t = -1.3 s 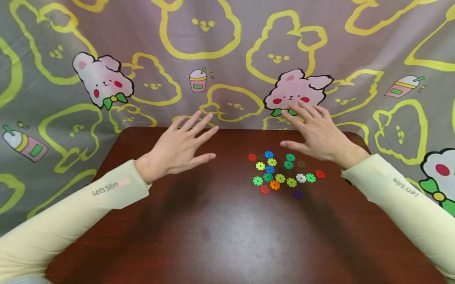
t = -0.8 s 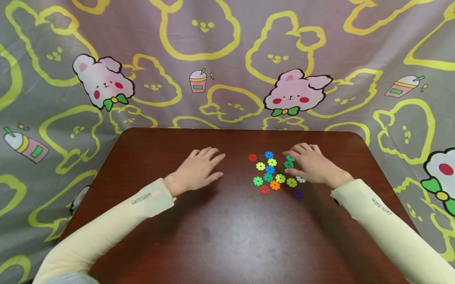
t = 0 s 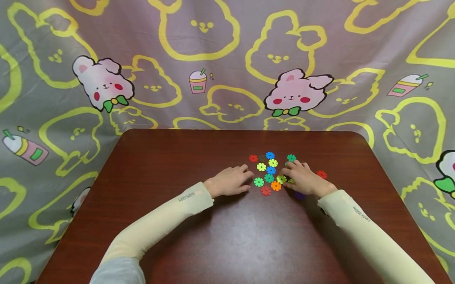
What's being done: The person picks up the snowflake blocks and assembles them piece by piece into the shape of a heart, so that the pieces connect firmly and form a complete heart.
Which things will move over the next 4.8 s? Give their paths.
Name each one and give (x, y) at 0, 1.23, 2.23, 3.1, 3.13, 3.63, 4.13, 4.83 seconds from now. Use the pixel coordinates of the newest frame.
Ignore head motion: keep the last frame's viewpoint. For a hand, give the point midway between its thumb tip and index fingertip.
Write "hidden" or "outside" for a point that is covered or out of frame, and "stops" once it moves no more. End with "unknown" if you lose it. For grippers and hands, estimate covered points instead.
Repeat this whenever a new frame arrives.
light green snowflake block: (259, 182) (257, 183) (248, 186) (236, 175) (235, 174) (228, 161) (233, 157) (238, 157)
yellow snowflake block: (282, 180) (282, 182) (282, 183) (283, 178) (283, 178) (274, 159) (256, 158) (250, 158)
left hand: (251, 183) (258, 184) (249, 188) (240, 177) (239, 176) (231, 162) (236, 158) (242, 158)
right hand: (282, 183) (282, 184) (282, 185) (282, 182) (281, 182) (271, 162) (255, 159) (249, 158)

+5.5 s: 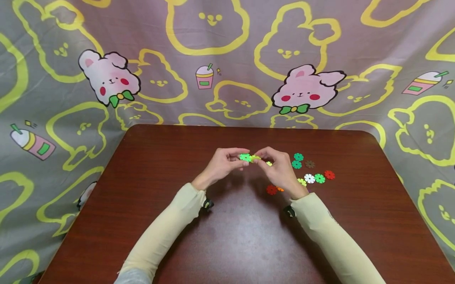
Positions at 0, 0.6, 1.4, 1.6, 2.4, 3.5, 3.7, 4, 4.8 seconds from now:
yellow snowflake block: (255, 158) (253, 157) (253, 158) (253, 160) (249, 156) (247, 164) stops
yellow snowflake block: (269, 164) (269, 164) (269, 164) (269, 164) hidden (267, 165) (266, 165) (266, 165) (257, 153)
right hand: (253, 159) (252, 158) (251, 161) (251, 162) (253, 157) (268, 166) (267, 165) (266, 165) (258, 153)

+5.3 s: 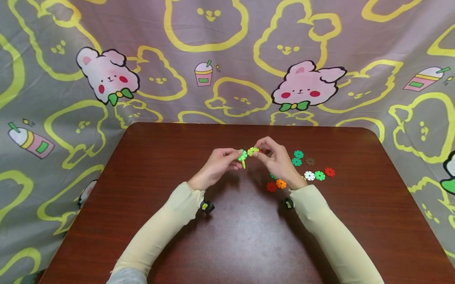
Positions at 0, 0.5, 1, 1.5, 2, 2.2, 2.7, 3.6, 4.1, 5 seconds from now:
yellow snowflake block: (243, 163) (242, 164) (241, 164) (242, 167) (245, 165) (248, 165) (251, 169) (248, 164) (248, 164) (248, 160)
yellow snowflake block: (252, 151) (252, 152) (251, 154) (250, 157) (251, 155) (252, 154) (251, 155) (244, 150) (241, 151) (237, 151)
left hand: (243, 155) (243, 154) (244, 154) (245, 155) (245, 157) (247, 157) (252, 162) (246, 157) stops
right hand: (254, 151) (253, 152) (252, 156) (251, 158) (253, 156) (253, 155) (253, 155) (269, 159) (274, 174) (272, 174)

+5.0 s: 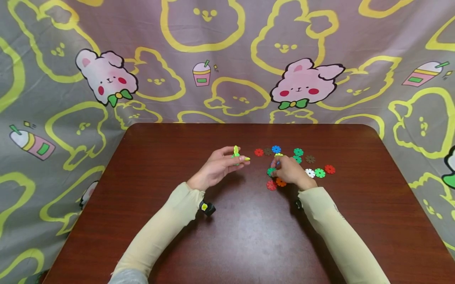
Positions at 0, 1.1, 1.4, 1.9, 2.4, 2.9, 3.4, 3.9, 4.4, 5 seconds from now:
light green snowflake block: (236, 155) (237, 156) (237, 156) (237, 156) (237, 156) (238, 157) (239, 167) stops
yellow snowflake block: (236, 150) (236, 150) (236, 150) (237, 151) (236, 152) (237, 152) (233, 156) (230, 156) stops
teal snowflake block: (272, 172) (256, 157) (256, 157) (254, 157) (254, 157) stops
right hand: (272, 172) (257, 156) (257, 157) (255, 156) (254, 155) (254, 156) (258, 151) (273, 161) (273, 166) (276, 169)

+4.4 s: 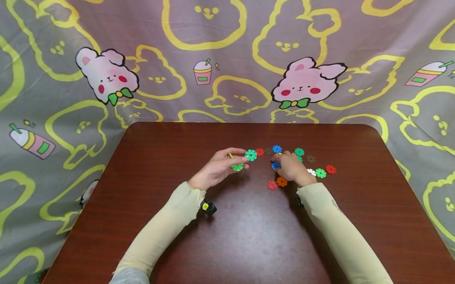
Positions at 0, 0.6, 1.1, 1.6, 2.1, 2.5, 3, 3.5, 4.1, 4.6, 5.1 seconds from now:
teal snowflake block: (251, 155) (251, 156) (250, 157) (248, 152) (245, 148) (245, 148) (245, 148) (246, 146) (247, 147) (245, 145) (241, 146)
blue snowflake block: (276, 166) (276, 168) (274, 168) (267, 159) (260, 153) (257, 153) (255, 152) (254, 150) (255, 151) (252, 149) (248, 149)
left hand: (246, 156) (247, 157) (247, 157) (245, 153) (243, 148) (243, 148) (244, 148) (244, 146) (245, 146) (243, 146) (240, 147)
right hand: (274, 166) (277, 169) (274, 168) (267, 159) (260, 154) (258, 155) (257, 155) (256, 153) (254, 154) (251, 152) (258, 145)

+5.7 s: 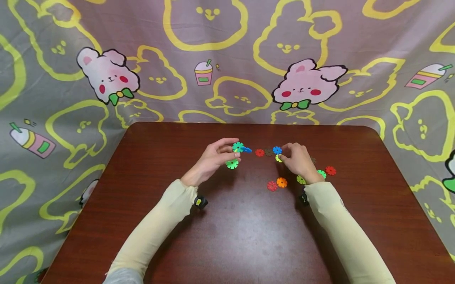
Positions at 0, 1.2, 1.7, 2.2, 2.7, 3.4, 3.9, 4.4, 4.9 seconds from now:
yellow snowflake block: (279, 159) (280, 160) (269, 154) (262, 154) (259, 153) (256, 154) stops
right hand: (280, 153) (281, 160) (269, 153) (263, 152) (259, 152) (256, 151) stops

